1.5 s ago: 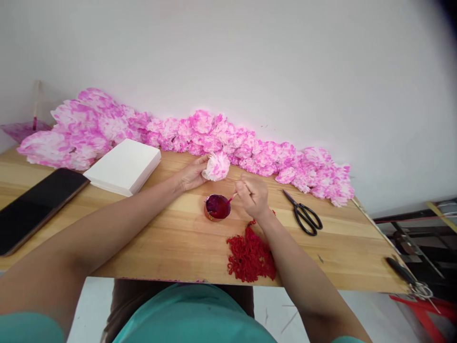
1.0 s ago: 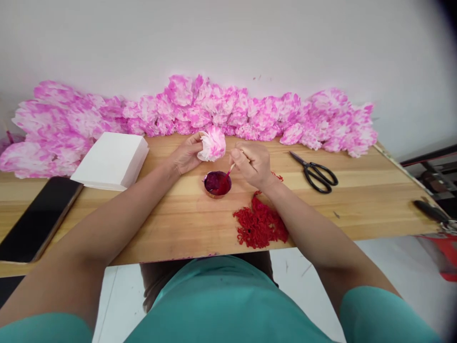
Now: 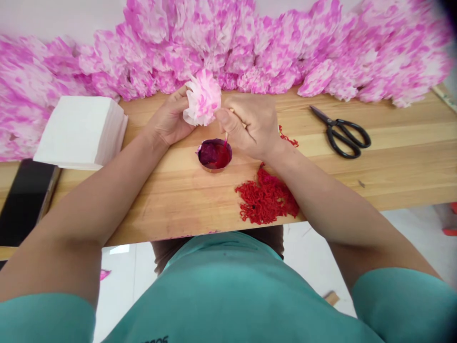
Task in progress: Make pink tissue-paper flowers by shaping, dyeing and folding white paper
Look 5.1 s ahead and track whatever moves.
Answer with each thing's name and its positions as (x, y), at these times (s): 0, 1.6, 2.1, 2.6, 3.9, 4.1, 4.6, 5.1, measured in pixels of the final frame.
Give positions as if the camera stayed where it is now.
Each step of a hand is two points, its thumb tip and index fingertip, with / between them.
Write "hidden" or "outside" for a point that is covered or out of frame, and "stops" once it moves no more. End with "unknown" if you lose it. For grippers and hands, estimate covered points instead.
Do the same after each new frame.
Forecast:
pink and white tissue-paper flower: (203, 97) hidden (204, 109) (208, 110) (186, 114) (186, 129) (186, 120) (220, 68)
wooden dye stick: (226, 140) (229, 134) (239, 130) (250, 125) (241, 127) (247, 129) (260, 128) (221, 137)
small red dye cup: (215, 155) (215, 155) (215, 155) (217, 151) (227, 165) stops
right hand: (213, 117)/(227, 133) (217, 105)/(230, 133) unknown

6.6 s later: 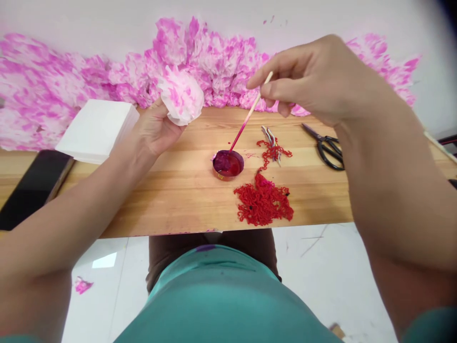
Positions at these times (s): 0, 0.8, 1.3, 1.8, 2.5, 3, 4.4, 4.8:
pink and white tissue-paper flower: (181, 96) (209, 108) (237, 102) (266, 99) (273, 130) (253, 153) (241, 158) (247, 141)
wooden dye stick: (250, 113) (249, 177) (249, 177) (249, 177) (249, 177) hidden (221, 191) (221, 190)
small red dye cup: (228, 165) (228, 165) (228, 165) (228, 165) (225, 165) hidden (199, 179) (199, 179)
left hand: (192, 98)/(190, 73) (205, 108)/(204, 92) (233, 101)/(234, 92) (203, 124)/(199, 113) (231, 183)/(235, 130) unknown
right hand: (261, 93)/(250, 90) (258, 179)/(243, 160) (233, 121)/(228, 102) (257, 107)/(262, 102) (275, 132)/(273, 127) (255, 148)/(257, 153) (246, 155)/(245, 156) (250, 142)/(248, 143)

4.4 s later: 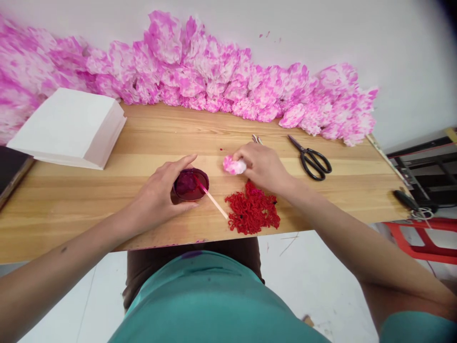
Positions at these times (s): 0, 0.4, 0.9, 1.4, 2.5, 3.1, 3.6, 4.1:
pink and white tissue-paper flower: (233, 166) (239, 150) (220, 141) (228, 128) (247, 145) (239, 157) (232, 134) (234, 151)
right hand: (238, 163)/(237, 164) (242, 150)/(241, 151) (225, 140)/(224, 142) (229, 127)/(230, 128) (256, 145)/(253, 150) (247, 151)/(248, 156) (239, 135)/(237, 140) (238, 148)/(238, 154)

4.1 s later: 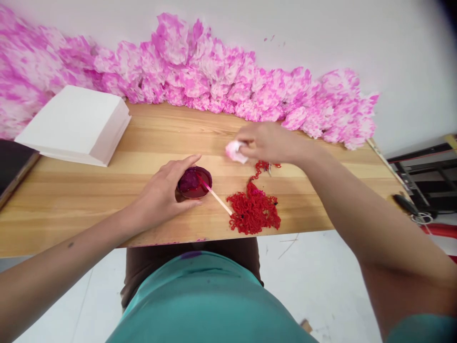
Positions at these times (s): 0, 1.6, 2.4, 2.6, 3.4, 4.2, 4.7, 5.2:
pink and white tissue-paper flower: (236, 152) (234, 157) (249, 169) (251, 145) (258, 121) (258, 119) (246, 116) (223, 122)
wooden dye stick: (218, 200) (218, 198) (232, 192) stops
small red dye cup: (193, 184) (193, 183) (208, 177) stops
right hand: (240, 148)/(240, 155) (243, 155)/(237, 159) (256, 166)/(251, 172) (252, 145)/(246, 145) (255, 119)/(261, 113) (260, 118)/(261, 114) (253, 117)/(247, 112) (227, 120)/(225, 112)

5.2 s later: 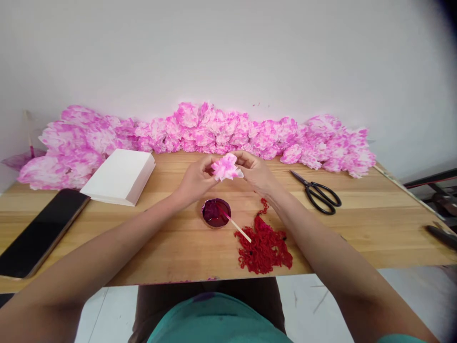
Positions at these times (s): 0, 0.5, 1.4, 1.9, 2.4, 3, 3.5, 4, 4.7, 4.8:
left hand: (225, 174)/(221, 170) (216, 177)/(218, 176) (217, 171)/(213, 168) (216, 175)/(216, 174) (216, 176)/(217, 174) (223, 173)/(219, 171) (221, 175)/(219, 171) (219, 178)/(218, 176) (220, 172)/(215, 171) (218, 170)/(213, 169)
right hand: (228, 168)/(227, 159) (229, 175)/(227, 171) (234, 166)/(233, 164) (234, 170)/(231, 169) (235, 166)/(234, 168) (229, 181)/(223, 171) (230, 176)/(229, 176) (232, 177)/(229, 178) (232, 171)/(230, 162) (234, 168)/(233, 157)

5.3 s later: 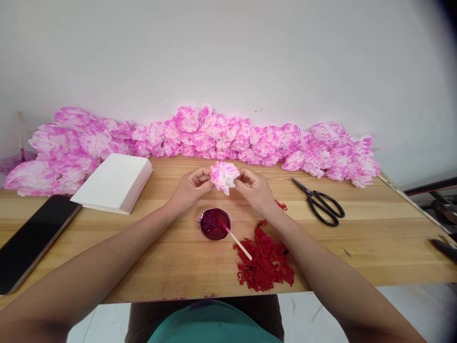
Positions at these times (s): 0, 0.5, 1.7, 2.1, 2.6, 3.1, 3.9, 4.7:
left hand: (220, 182)/(216, 179) (222, 186)/(217, 185) (212, 184)/(212, 184) (213, 185)/(215, 185) (215, 187)/(215, 187) (218, 186)/(216, 188) (216, 183)/(214, 184) (223, 193)/(226, 184)
right hand: (231, 180)/(230, 180) (228, 186)/(228, 188) (232, 186)/(226, 182) (231, 185)/(224, 182) (223, 189)/(221, 168) (232, 184)/(226, 165) stops

